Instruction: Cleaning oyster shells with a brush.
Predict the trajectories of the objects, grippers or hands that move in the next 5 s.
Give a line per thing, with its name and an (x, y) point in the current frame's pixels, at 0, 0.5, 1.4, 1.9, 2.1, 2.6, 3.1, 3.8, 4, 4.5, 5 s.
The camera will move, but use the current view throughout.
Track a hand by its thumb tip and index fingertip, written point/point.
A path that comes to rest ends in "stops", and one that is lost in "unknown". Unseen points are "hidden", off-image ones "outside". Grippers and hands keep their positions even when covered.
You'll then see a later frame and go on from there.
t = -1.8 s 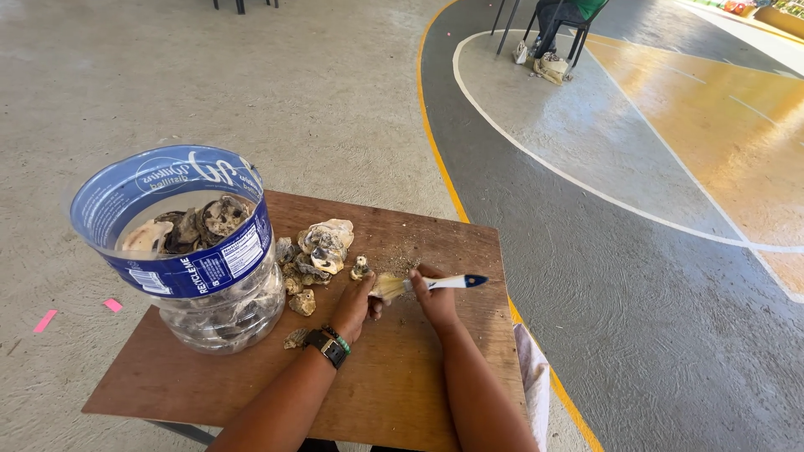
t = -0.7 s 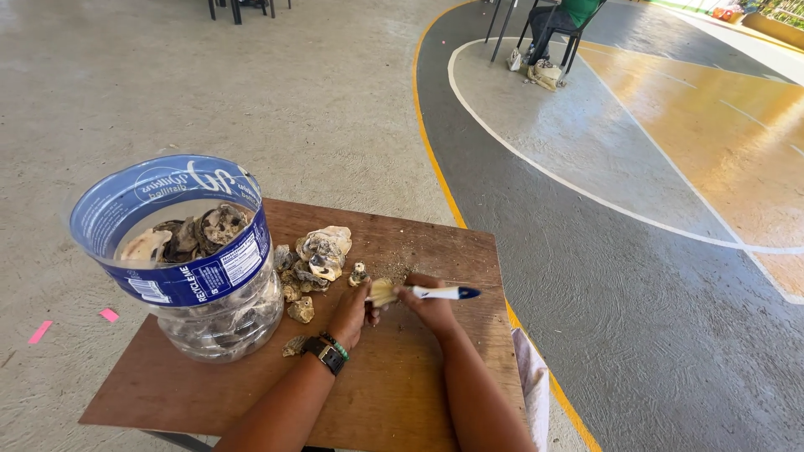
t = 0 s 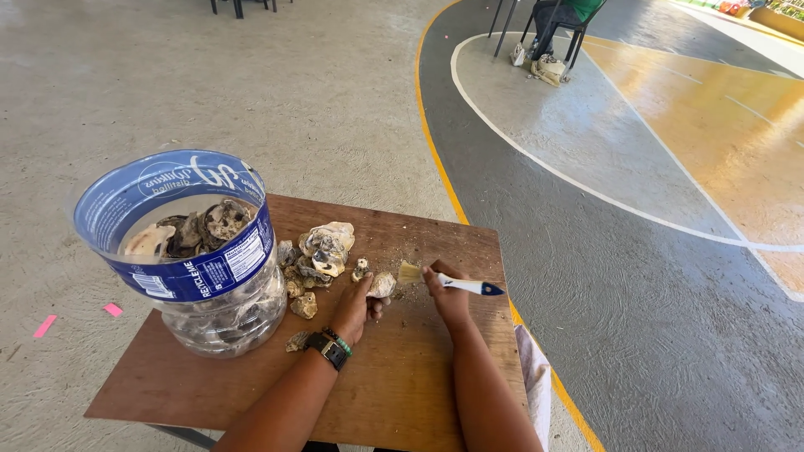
white and blue paintbrush: (451, 281) (443, 284) (422, 295) (437, 289) (428, 291) (425, 295) (425, 295) (444, 285) (438, 292) (445, 289) (447, 290)
right hand: (421, 269)/(424, 283) (413, 273)/(417, 282) (397, 285)/(398, 289) (415, 275)/(413, 285) (400, 283)/(404, 289) (395, 284)/(400, 291) (396, 282)/(402, 290) (416, 270)/(419, 281) (410, 278)/(412, 291) (417, 275)/(417, 288) (419, 273)/(419, 286)

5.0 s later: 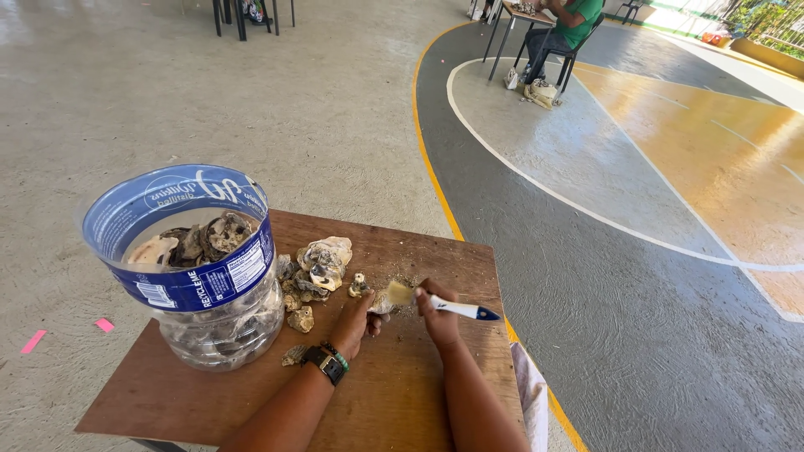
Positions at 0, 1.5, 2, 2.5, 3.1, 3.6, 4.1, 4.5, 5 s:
white and blue paintbrush: (443, 305) (453, 294) (453, 292) (453, 292) (457, 290) (454, 289) (464, 286) stops
left hand: (371, 291)/(381, 306) (372, 289)/(385, 302) (373, 290)/(388, 302) (377, 292)/(390, 307) (379, 291)/(391, 308) (377, 293)/(390, 306) (381, 288)/(392, 302) (386, 293)/(393, 299) (395, 306)/(396, 301)
right hand: (416, 288)/(416, 301) (427, 278)/(431, 292) (430, 274)/(430, 287) (428, 276)/(428, 288) (429, 277)/(427, 290) (427, 278)/(430, 293) (438, 272)/(440, 286) (429, 279)/(431, 291) (436, 273)/(440, 288)

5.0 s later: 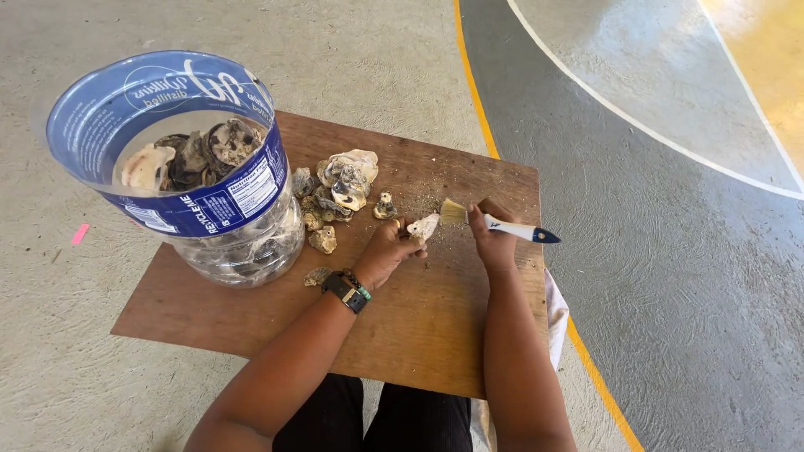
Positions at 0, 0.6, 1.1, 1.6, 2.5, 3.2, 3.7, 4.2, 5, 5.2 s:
white and blue paintbrush: (499, 225) (492, 233) (493, 235) (476, 238) (488, 234) (472, 237) (464, 245) (462, 249) (491, 235) (481, 240)
left hand: (422, 238)/(423, 232) (424, 241)/(423, 233) (424, 239)/(422, 236) (419, 242)/(422, 212) (425, 244)/(428, 229) (412, 226)/(423, 240) (407, 224)/(420, 236) (406, 225)/(418, 238) stops
right hand: (470, 205)/(474, 222) (460, 215)/(461, 231) (460, 215)/(461, 231) (441, 230)/(447, 241) (458, 216)/(461, 232) (440, 225)/(448, 236) (433, 230)/(441, 241) (428, 236)/(440, 248) (464, 214)/(467, 227) (447, 228)/(454, 243)

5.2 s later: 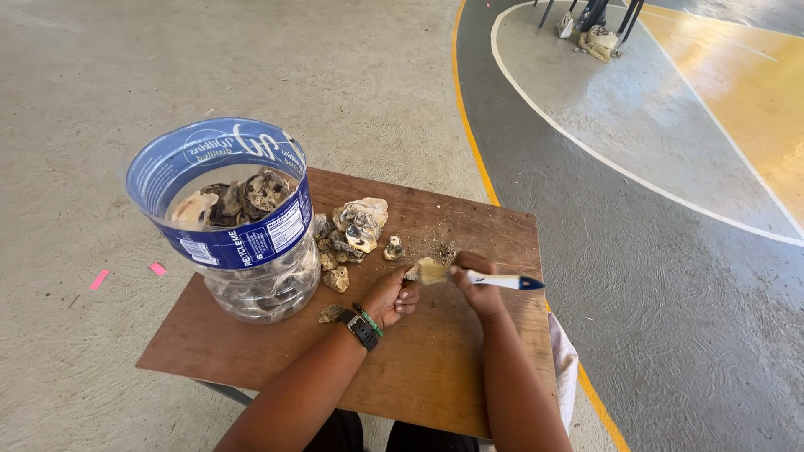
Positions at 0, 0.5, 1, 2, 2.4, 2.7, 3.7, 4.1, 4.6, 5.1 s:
right hand: (449, 266)/(456, 281) (457, 262)/(463, 274) (455, 256)/(459, 264) (449, 261)/(455, 273) (459, 248)/(462, 263) (452, 252)/(455, 264) (450, 252)/(453, 267) (441, 264)/(449, 279) (456, 256)/(455, 269) (460, 255)/(458, 271)

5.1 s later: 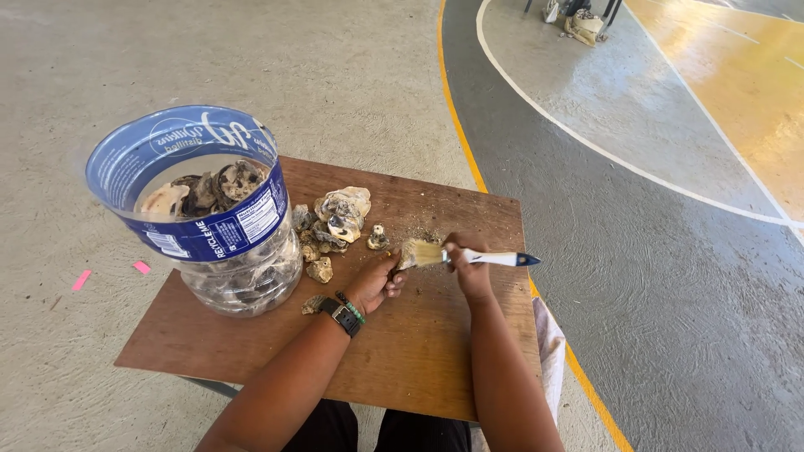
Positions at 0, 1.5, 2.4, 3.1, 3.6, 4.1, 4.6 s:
right hand: (447, 243)/(446, 259) (453, 237)/(451, 251) (450, 235)/(449, 247) (462, 233)/(455, 242) (469, 234)/(460, 243) (458, 232)/(455, 247) (453, 230)/(450, 242)

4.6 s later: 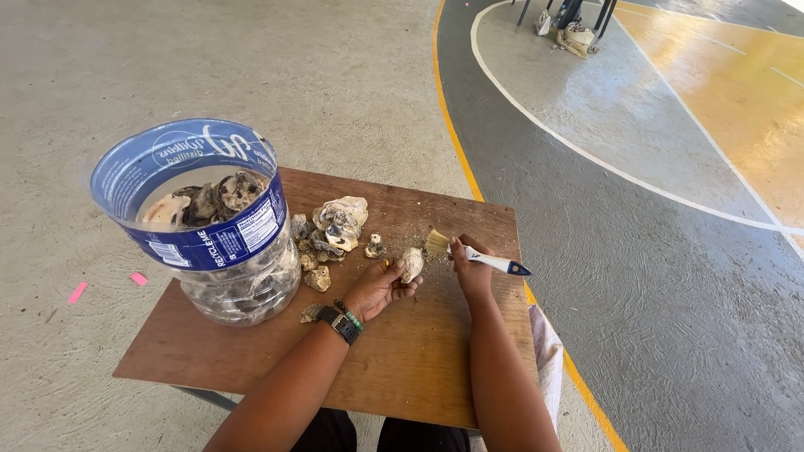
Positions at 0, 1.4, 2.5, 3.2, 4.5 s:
white and blue paintbrush: (477, 256) (449, 269) (456, 266) (465, 267) (451, 272)
small pale oyster shell: (411, 265) (398, 260) (403, 259) (393, 256) (399, 269)
left hand: (401, 260)/(413, 270) (408, 268)/(395, 251) (402, 268)/(398, 252) (399, 256)/(394, 257) (389, 255)/(398, 276)
right hand: (452, 237)/(449, 249) (419, 261)/(426, 261) (433, 250)/(442, 256) (440, 250)/(437, 262) (423, 256)/(424, 264)

